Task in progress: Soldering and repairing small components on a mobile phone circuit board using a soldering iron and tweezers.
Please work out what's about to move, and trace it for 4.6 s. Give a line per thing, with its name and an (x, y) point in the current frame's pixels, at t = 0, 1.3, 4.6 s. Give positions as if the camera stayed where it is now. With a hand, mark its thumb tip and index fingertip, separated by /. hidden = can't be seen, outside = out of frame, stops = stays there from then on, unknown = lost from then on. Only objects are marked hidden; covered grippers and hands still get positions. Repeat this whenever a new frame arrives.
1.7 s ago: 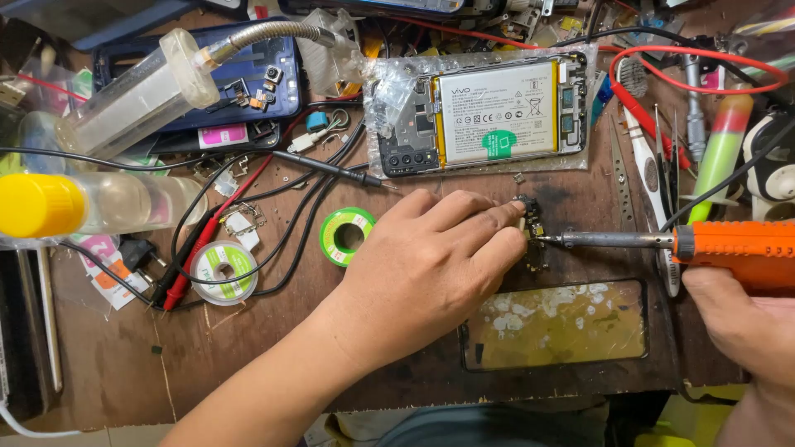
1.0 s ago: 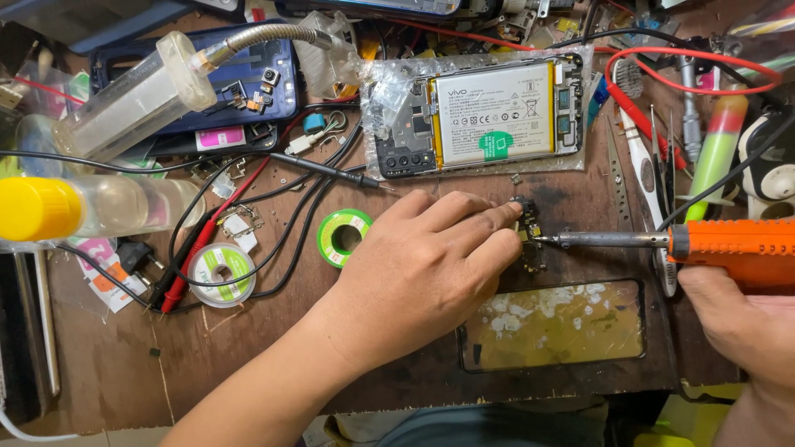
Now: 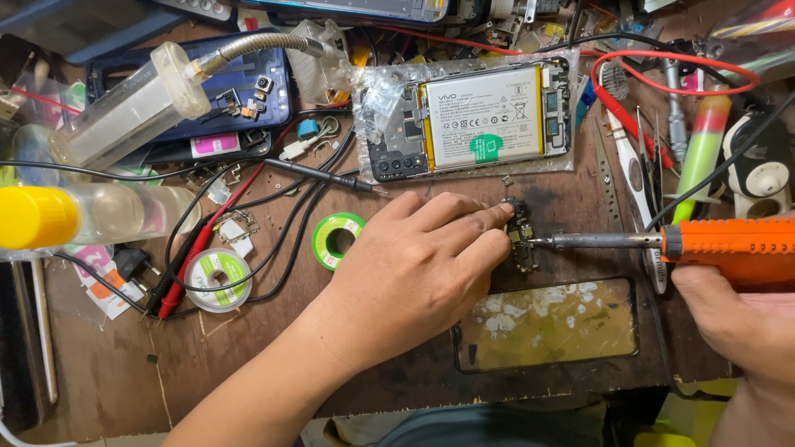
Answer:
orange soldering iron: (698, 245) (695, 241) outside
small black circuit board: (520, 236) (522, 235) (510, 250)
left hand: (491, 244)/(487, 247) (493, 246)/(488, 248) (472, 250)/(499, 231)
right hand: (679, 255)/(691, 229) (680, 250)/(706, 261) outside

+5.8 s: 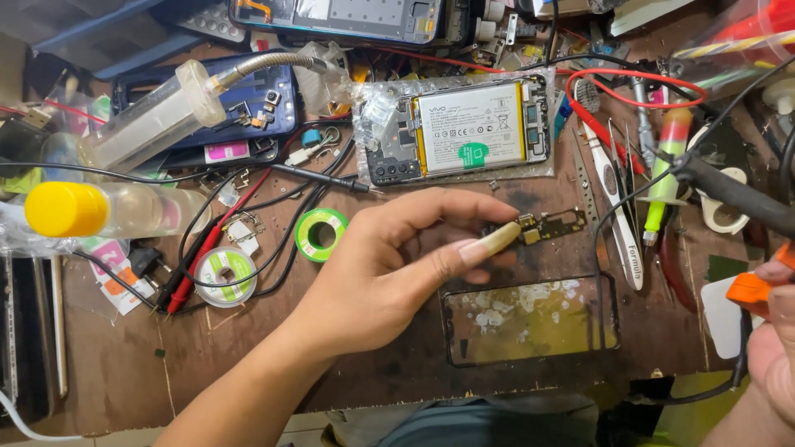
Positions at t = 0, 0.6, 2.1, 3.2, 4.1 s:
orange soldering iron: (764, 223) (704, 243) (673, 278) (652, 273) (649, 272)
small black circuit board: (540, 228) (555, 270) (555, 271) (553, 268) (551, 266)
left hand: (483, 246)/(507, 218) (514, 269)/(541, 254) (514, 266)/(541, 243) (512, 263)/(538, 232) (511, 259)/(538, 231)
right hand: (771, 284)/(773, 271) (631, 275)/(694, 245) (570, 290)/(590, 266) (564, 287)/(591, 260) (564, 290)/(594, 261)

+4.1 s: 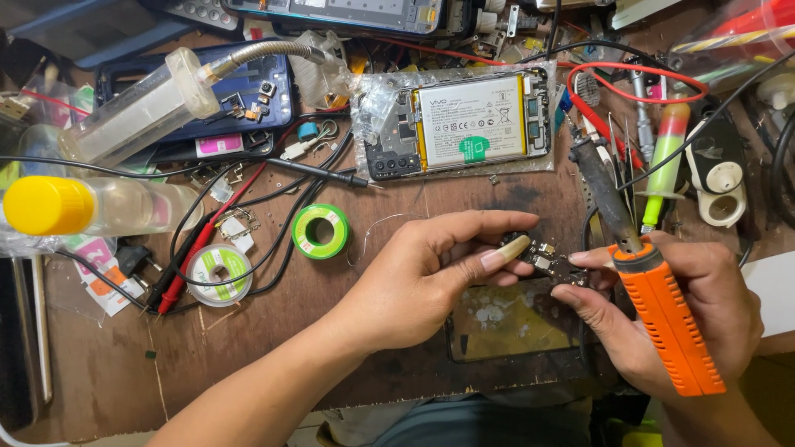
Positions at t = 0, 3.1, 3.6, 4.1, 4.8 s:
small black circuit board: (547, 260) (530, 226) (532, 224) (527, 226) (528, 217)
left hand: (508, 253)/(534, 225) (483, 241)/(510, 206) (486, 241)/(511, 203) (491, 241)/(511, 205) (476, 227)/(503, 192)

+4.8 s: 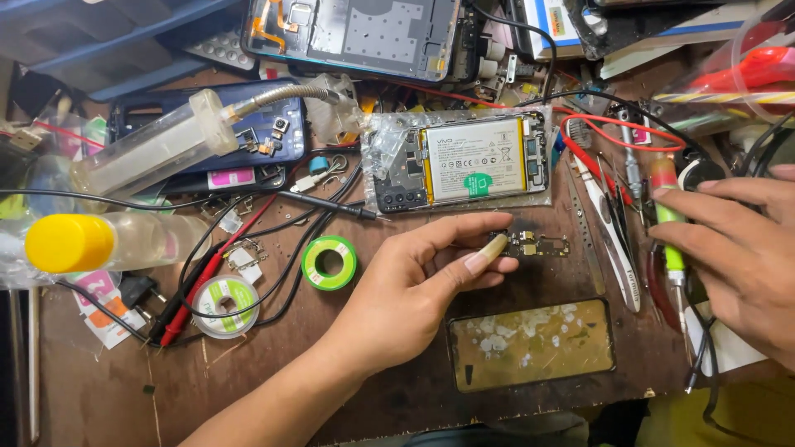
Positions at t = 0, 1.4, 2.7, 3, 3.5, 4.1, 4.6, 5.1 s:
small black circuit board: (532, 245) (538, 279) (529, 275) stops
green and red flux syringe: (668, 217) outside hidden (765, 178) (663, 210) (648, 200) (631, 200) (626, 203)
metal tweezers: (615, 209) (615, 209) (567, 283) (484, 221) (468, 224) (499, 231) (490, 228) (491, 227)
left hand: (487, 255)/(510, 222) (535, 291)/(530, 270) (563, 300)/(591, 239) (522, 233)/(544, 211) (485, 221)/(490, 224) (509, 236)/(497, 220) (497, 232)/(470, 220) (496, 231)/(468, 218)
right hand: (695, 242)/(660, 233) outside/(789, 167) unknown

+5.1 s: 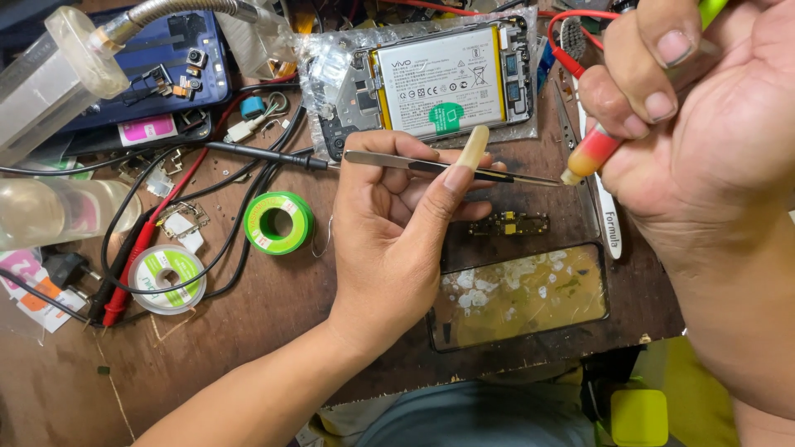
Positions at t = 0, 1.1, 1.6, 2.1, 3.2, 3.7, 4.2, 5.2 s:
green and red flux syringe: (621, 124) (619, 122) (616, 122) outside (677, 119) (691, 74) stops
metal tweezers: (450, 169) (449, 166) (452, 169) (443, 175) (431, 159) (452, 187) (450, 193) (720, 84)
left hand: (457, 173)/(422, 159) (459, 170)/(425, 159) (464, 173)/(429, 163) (453, 178)/(417, 166) (442, 164)/(400, 152) (471, 198)/(434, 182) (466, 201)/(446, 188) (487, 216)/(476, 216)
right hand: outside/(695, 46) outside/(691, 49) outside/(686, 50) outside (700, 189)/(663, 194) (635, 233)/(667, 191) (503, 227)/(507, 152) (631, 150)/(695, 98)

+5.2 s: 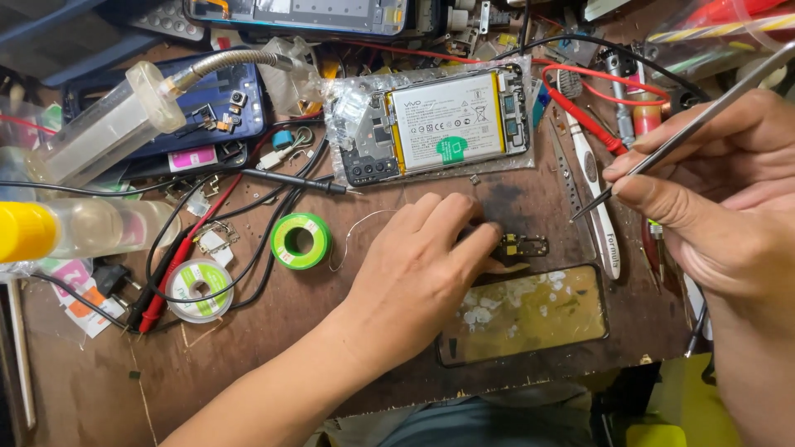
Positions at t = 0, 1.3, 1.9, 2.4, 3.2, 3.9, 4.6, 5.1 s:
small black circuit board: (512, 246) (503, 246) (503, 246) (508, 256) (500, 211) stops
metal tweezers: (689, 128) (682, 155) (677, 157) (683, 155) (668, 191) (648, 208) (643, 202) (641, 211)
left hand: (487, 241)/(477, 241) (455, 197)/(421, 229) (472, 206)/(445, 219) (460, 247)/(473, 255) (477, 207)/(478, 213) (482, 200)/(484, 213) stops
right hand: (616, 184)/(669, 140) (628, 194)/(671, 150) (626, 193)/(668, 151) (633, 194)/(677, 150) (674, 201)/(726, 176) (579, 216)/(636, 192) (565, 214)/(619, 192) (567, 219)/(618, 197)

